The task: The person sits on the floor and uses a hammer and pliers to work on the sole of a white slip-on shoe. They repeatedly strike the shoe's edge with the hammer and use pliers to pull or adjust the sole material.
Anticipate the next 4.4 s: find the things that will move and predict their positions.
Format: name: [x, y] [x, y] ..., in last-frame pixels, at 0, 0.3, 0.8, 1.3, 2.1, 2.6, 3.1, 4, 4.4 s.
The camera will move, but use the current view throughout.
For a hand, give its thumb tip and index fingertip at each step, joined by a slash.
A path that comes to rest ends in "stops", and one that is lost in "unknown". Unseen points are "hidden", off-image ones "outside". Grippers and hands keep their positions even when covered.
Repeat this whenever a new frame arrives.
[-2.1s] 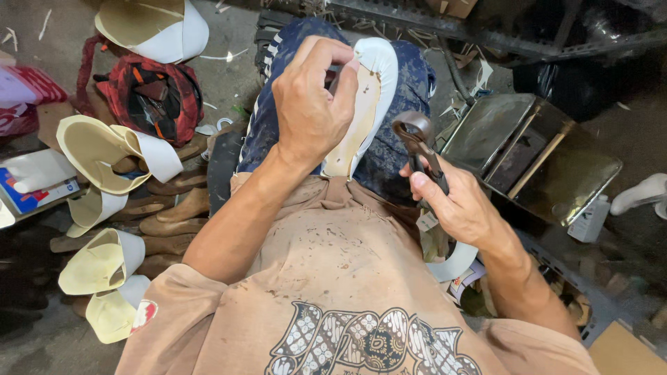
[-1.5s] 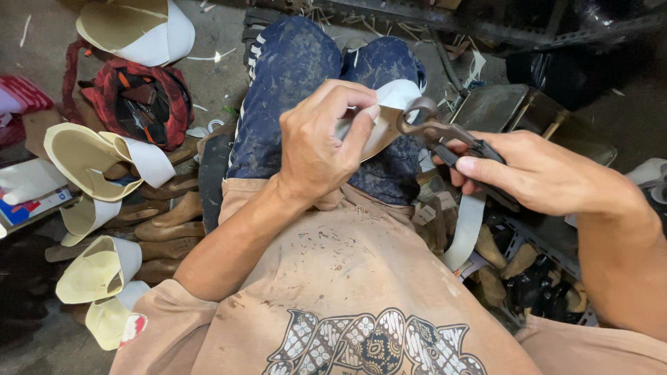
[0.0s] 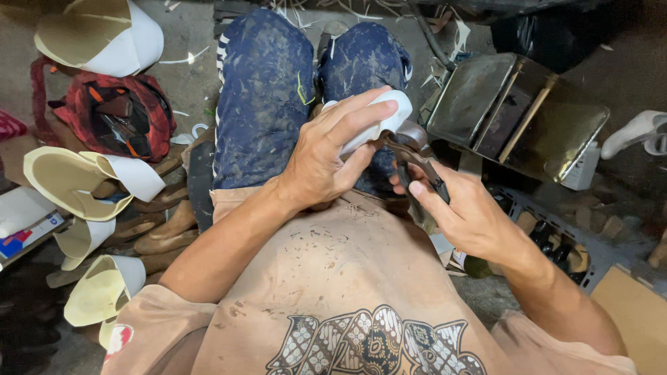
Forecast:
white slip-on shoe on a last: [363, 127] [373, 130] [353, 116] [346, 110] [351, 134] [337, 124] [333, 119] [329, 118] [331, 124]
metal pliers with dark handles: [419, 167] [438, 183] [405, 155] [392, 150] [394, 172] [389, 158] [385, 132] [380, 134] [376, 144]
left hand: [371, 140]/[390, 108] [372, 148]/[404, 124] [363, 129]/[369, 79] [354, 126]/[359, 72] [374, 139]/[374, 100] [335, 109]/[350, 77] [334, 106]/[351, 76] [328, 104]/[348, 75] [330, 111]/[349, 82]
right hand: [416, 185]/[403, 178] [433, 201]/[417, 210] [401, 177]/[391, 179] [391, 164]/[387, 162] [392, 179]/[395, 183] [395, 179]/[380, 176] [397, 155]/[376, 141] [386, 153]/[395, 164] [379, 154]/[382, 144]

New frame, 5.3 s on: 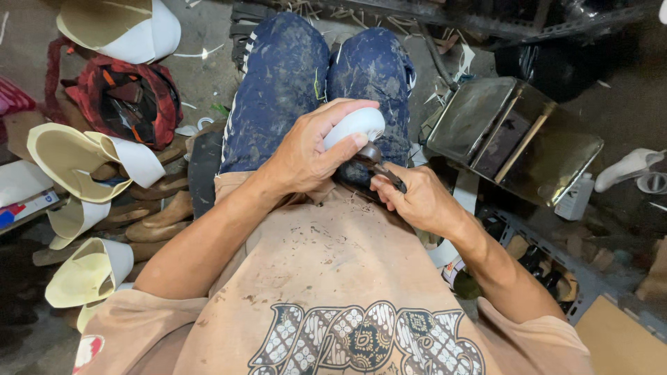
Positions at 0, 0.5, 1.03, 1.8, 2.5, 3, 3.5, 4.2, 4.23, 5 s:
white slip-on shoe on a last: [347, 133] [353, 125] [355, 117] [357, 111] [336, 92] [329, 95] [332, 99] [333, 109] [332, 108] [327, 108]
metal pliers with dark handles: [384, 170] [378, 197] stops
cobbler's hammer with wooden handle: hidden hidden hidden [496, 69] [396, 93] [389, 86] [399, 86] [461, 119] [472, 123] [422, 122]
left hand: [363, 139]/[378, 104] [367, 128]/[372, 86] [375, 126]/[365, 70] [376, 116]/[354, 54] [342, 73]/[313, 17] [336, 71]/[309, 18] [338, 77]/[319, 25] [385, 117]/[360, 60] [386, 117]/[361, 59] [380, 120]/[358, 58]
right hand: [376, 179]/[384, 199] [440, 116]/[432, 90] outside [469, 91]/[454, 106] [374, 113]/[390, 84] [365, 103]/[376, 85] [374, 103]/[378, 99] [434, 132]/[439, 121] [439, 135]/[442, 128] [394, 120]/[405, 123]

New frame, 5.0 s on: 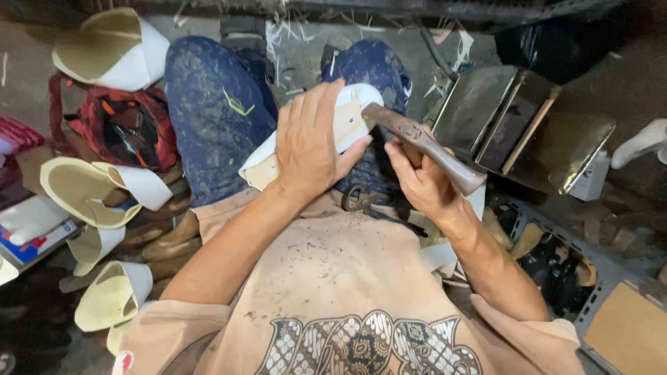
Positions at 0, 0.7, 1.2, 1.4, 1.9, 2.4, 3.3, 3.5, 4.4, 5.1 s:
white slip-on shoe on a last: [316, 133] [330, 159] [328, 152] [342, 128] [358, 135] [358, 132] [342, 133] [346, 136] [334, 153] [350, 134]
metal pliers with dark handles: [377, 208] [377, 208] [377, 208] [381, 203] [408, 173] [409, 152] [402, 151] [405, 154] [411, 171] [399, 148]
cobbler's hammer with wooden handle: [415, 138] [535, 32] hidden hidden hidden hidden hidden hidden hidden hidden
left hand: [371, 139]/[342, 81] [374, 165]/[361, 110] [353, 166]/[339, 122] [363, 140]/[348, 90] [358, 133]/[372, 95] [356, 139]/[372, 99] [350, 148]/[354, 92] [354, 149]/[373, 121] [367, 148]/[377, 116] [354, 127]/[367, 97]
right hand: [386, 137]/[397, 140] [511, 32]/[520, 39] unknown

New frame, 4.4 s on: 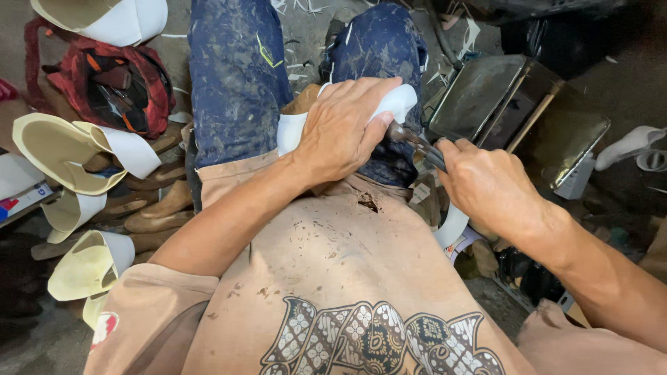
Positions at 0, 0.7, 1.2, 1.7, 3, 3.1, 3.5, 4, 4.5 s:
white slip-on shoe on a last: [349, 117] [368, 97] [368, 98] [356, 113] [365, 95] [365, 97] [370, 97] [378, 98] [369, 109]
metal pliers with dark handles: [422, 146] [426, 118] [434, 115] [420, 142] [438, 151] [428, 149] [427, 121] [432, 120] [422, 138]
left hand: [386, 113]/[399, 80] [375, 88]/[389, 58] [380, 96]/[396, 67] [391, 109]/[402, 79] [369, 70]/[385, 54] [370, 74]/[386, 56] [376, 91]/[391, 66] [383, 96]/[397, 69] [384, 107]/[398, 81]
right hand: [437, 172]/[450, 157] [425, 142]/[412, 137] [455, 135]/[454, 114] [428, 167]/[441, 154] [414, 174]/[404, 175] [417, 166]/[407, 177] [427, 144]/[408, 145] [436, 144]/[422, 151] [432, 156]/[437, 144]

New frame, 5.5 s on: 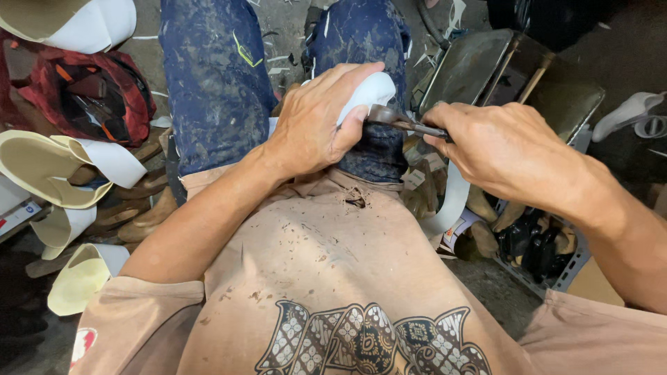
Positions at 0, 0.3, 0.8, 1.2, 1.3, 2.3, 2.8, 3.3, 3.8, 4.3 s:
white slip-on shoe on a last: [349, 104] [343, 102] [336, 111] [336, 89] [339, 88] [348, 118] [341, 112] [315, 114] [330, 113] [331, 116]
metal pliers with dark handles: [414, 125] [413, 124] [409, 135] [395, 125] [393, 115] [393, 150] [375, 177] stops
cobbler's hammer with wooden handle: hidden hidden hidden hidden hidden hidden hidden outside [513, 71] [493, 92]
left hand: [361, 108]/[379, 67] [358, 99]/[374, 65] [364, 102]/[373, 69] [343, 71]/[354, 50] [345, 71]/[356, 51] [376, 115]/[384, 85] [389, 106]/[390, 76] [377, 102]/[367, 53] [382, 108]/[368, 34] [382, 110]/[368, 31]
right hand: [431, 140]/[436, 124] [434, 134]/[426, 115] [414, 150]/[430, 142] [401, 146]/[394, 134] [401, 139]/[394, 135] [392, 160]/[404, 167] [445, 96]/[434, 65] outside [481, 95]/[478, 90] [458, 110]/[463, 88]

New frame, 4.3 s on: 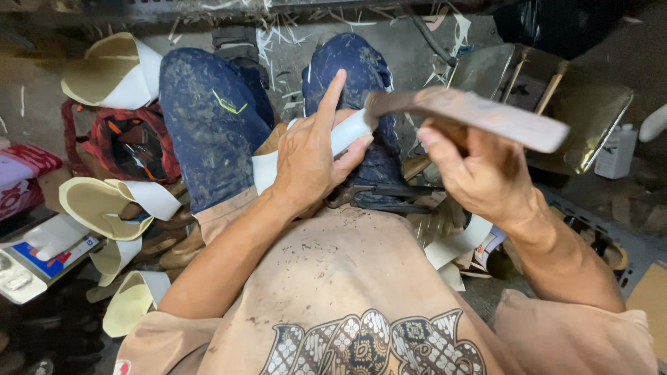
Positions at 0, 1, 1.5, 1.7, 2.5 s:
white slip-on shoe on a last: [315, 149] [317, 120] [300, 129] [297, 131] [294, 127]
cobbler's hammer with wooden handle: [459, 115] [471, 79] [375, 115] [408, 107] [344, 113]
left hand: [363, 138]/[337, 72] [329, 105]/[287, 46] [308, 100]/[261, 47] [311, 99]/[261, 49] [306, 99]/[258, 48]
right hand: [428, 135]/[429, 113] [460, 108]/[444, 91] [350, 136]/[357, 115] [361, 130]/[367, 115] [343, 135]/[355, 133]

